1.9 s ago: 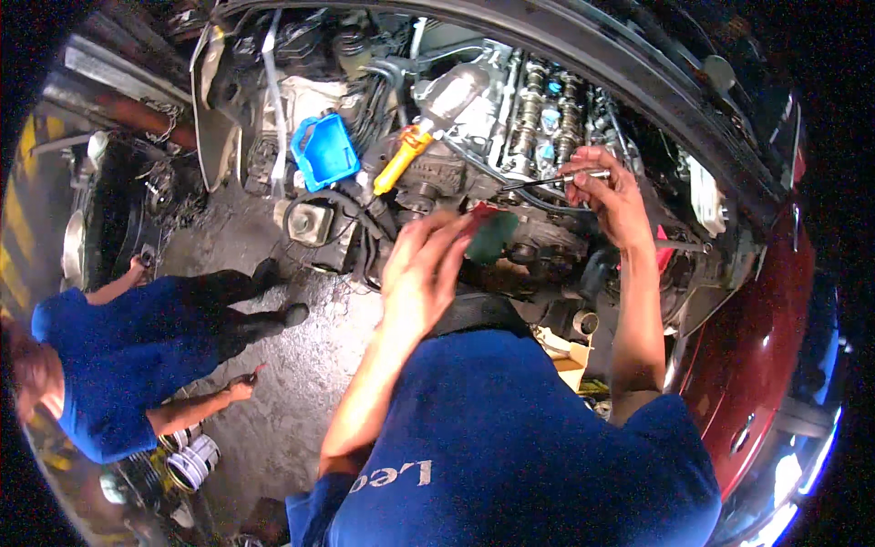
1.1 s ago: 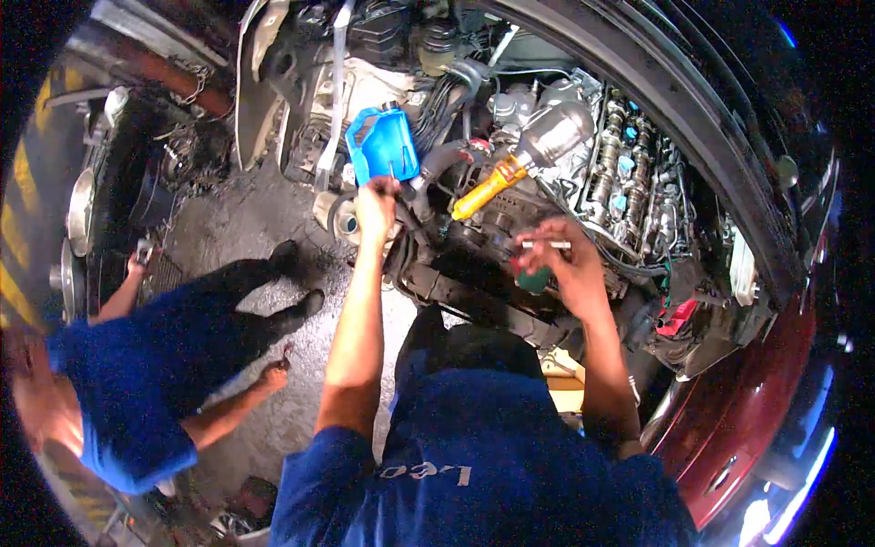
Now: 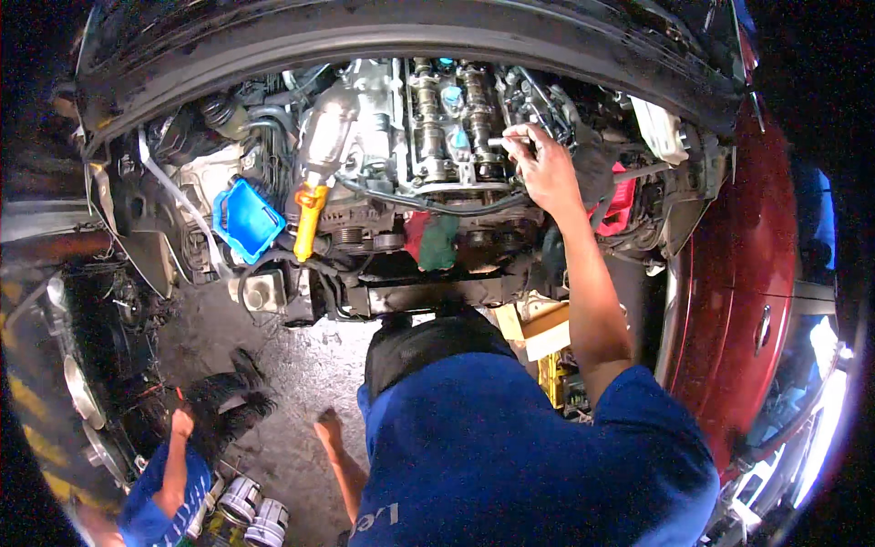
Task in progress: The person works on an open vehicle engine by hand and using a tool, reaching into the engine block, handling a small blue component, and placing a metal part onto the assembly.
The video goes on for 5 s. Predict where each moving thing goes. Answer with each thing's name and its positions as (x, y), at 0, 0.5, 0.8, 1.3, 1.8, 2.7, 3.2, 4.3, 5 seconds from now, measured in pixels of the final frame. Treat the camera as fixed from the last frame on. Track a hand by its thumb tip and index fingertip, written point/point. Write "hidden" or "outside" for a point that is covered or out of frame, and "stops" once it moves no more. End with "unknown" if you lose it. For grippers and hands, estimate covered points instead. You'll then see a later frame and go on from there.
silver deep socket: (503, 141) (524, 166) (436, 166) (438, 141) (433, 147) outside hidden hidden (407, 284)
left hand: (325, 405)/(327, 406) (350, 413)/(354, 412) (361, 406)/(363, 402) (358, 399)/(361, 395) (335, 382)/(340, 379) (335, 370)/(339, 370) (369, 395)/(368, 390) (327, 385)/(332, 380) (428, 263)/(435, 249)
right hand: (509, 143)/(510, 135) (538, 167)/(535, 161) (441, 170)/(436, 165) (443, 144)/(448, 140) (444, 165)/(435, 156) outside outside outside (518, 242)/(498, 234)

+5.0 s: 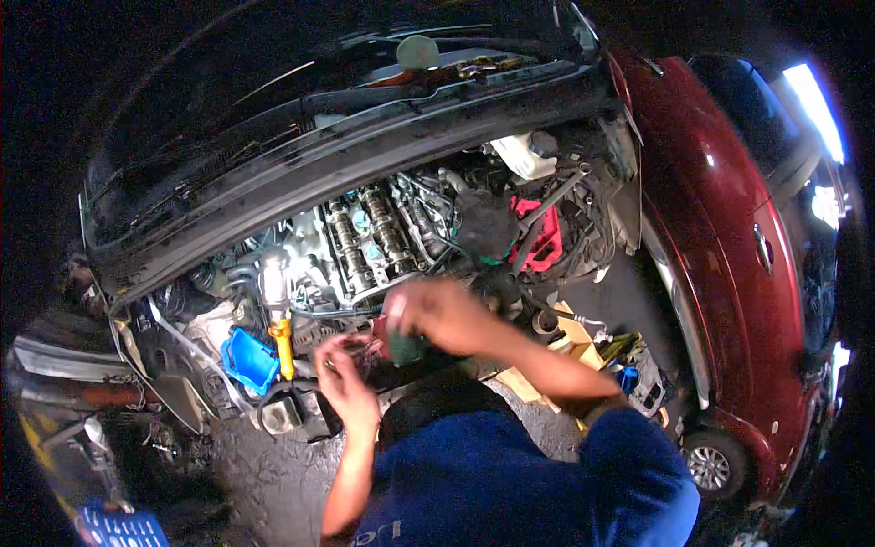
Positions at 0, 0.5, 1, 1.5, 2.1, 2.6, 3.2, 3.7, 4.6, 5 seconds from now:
silver deep socket: (332, 366) (316, 438) (310, 429) (422, 339) (424, 289) (426, 259) (427, 249) (363, 283) (355, 286) hidden
ratchet wrench with yellow handle: hidden hidden (545, 23) (460, 368) (477, 356) (473, 270) (469, 251) (413, 276) (380, 249) (392, 248)
left hand: (340, 348)/(348, 338) (308, 439)/(323, 429) (302, 424)/(323, 412) (411, 335)/(422, 332) (433, 320)/(424, 295) (416, 316)/(407, 294) (409, 322)/(402, 294) (401, 338)/(397, 307) (396, 338)/(394, 308) (363, 287)/(355, 274)
right hand: (399, 312)/(391, 312) (476, 67)/(481, 54) (546, 43)/(551, 28) (443, 337)/(427, 342) (443, 335)/(442, 327) (423, 247)/(432, 252) (420, 250)/(434, 239) (359, 280)/(362, 272) (354, 291)/(350, 271) (365, 264)/(346, 261)

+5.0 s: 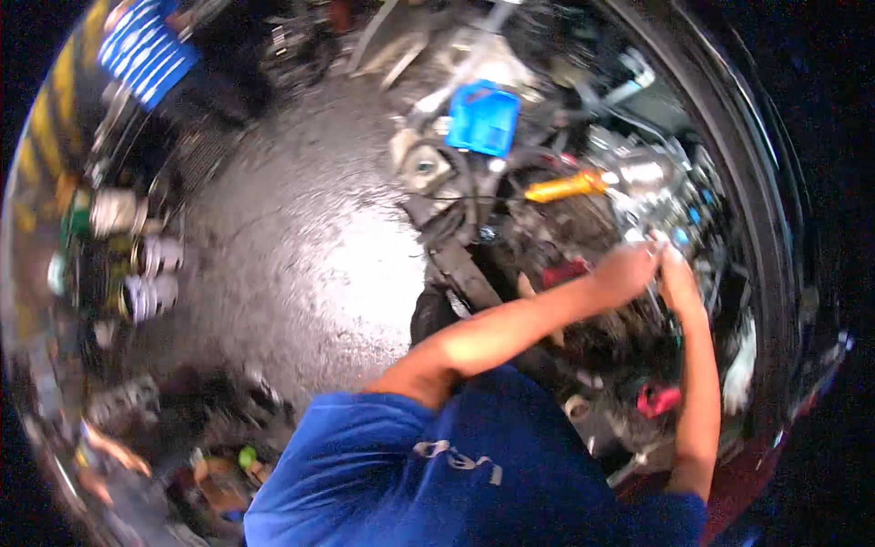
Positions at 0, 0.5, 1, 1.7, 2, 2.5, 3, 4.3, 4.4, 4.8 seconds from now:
silver deep socket: hidden hidden hidden hidden (654, 238) (628, 230) (645, 237) (642, 242) (631, 239) (633, 236)
ratchet wrench with yellow handle: (671, 278) (668, 287) (671, 219) (671, 233) (685, 250) (634, 277) (681, 243) (676, 247) (651, 261) (660, 253)
left hand: (649, 269)/(654, 253) (643, 255)/(643, 250) (640, 250)/(639, 238) (636, 256)/(640, 240) (641, 257)/(645, 240) (630, 244)/(629, 229) (638, 253)/(636, 241) (639, 253)/(636, 245) (633, 248)/(630, 240) (630, 246)/(632, 238)
right hand: (659, 259)/(657, 237) (662, 265)/(658, 233) (648, 246)/(646, 223) (649, 254)/(643, 229) (660, 252)/(661, 243) (626, 239)/(628, 230) (654, 253)/(656, 232) (647, 256)/(655, 243) (638, 249)/(642, 242) (635, 255)/(638, 252)

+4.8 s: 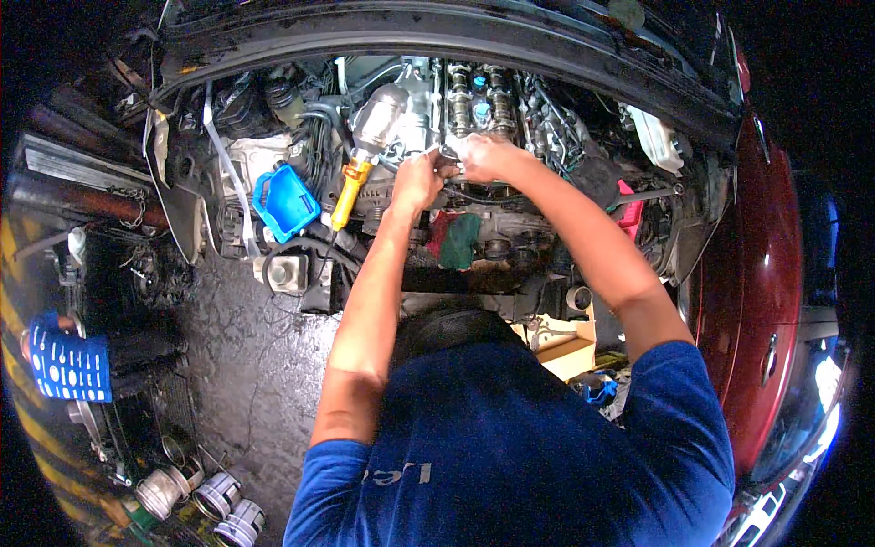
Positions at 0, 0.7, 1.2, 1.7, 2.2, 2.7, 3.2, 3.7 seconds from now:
silver deep socket: (446, 159) (452, 155) (460, 158) (446, 152) (535, 145) (600, 205) (594, 215) (583, 219)
ratchet wrench with yellow handle: (481, 145) (493, 130) (505, 182) (476, 149) (575, 199) (604, 259) (599, 267) (590, 273)
left hand: (449, 169)/(446, 162) (461, 165)/(452, 159) (470, 167)/(459, 157) (450, 172)/(445, 166) (442, 167)/(441, 165) (425, 181)/(425, 181) (422, 181)/(414, 183) (421, 182)/(414, 185)
right hand: (462, 169)/(466, 163) (461, 156)/(459, 134) (463, 165)/(462, 144) (447, 163)/(458, 146) (563, 147)/(553, 156) (620, 215)/(603, 217) (613, 227)/(599, 230) (603, 231)/(588, 233)

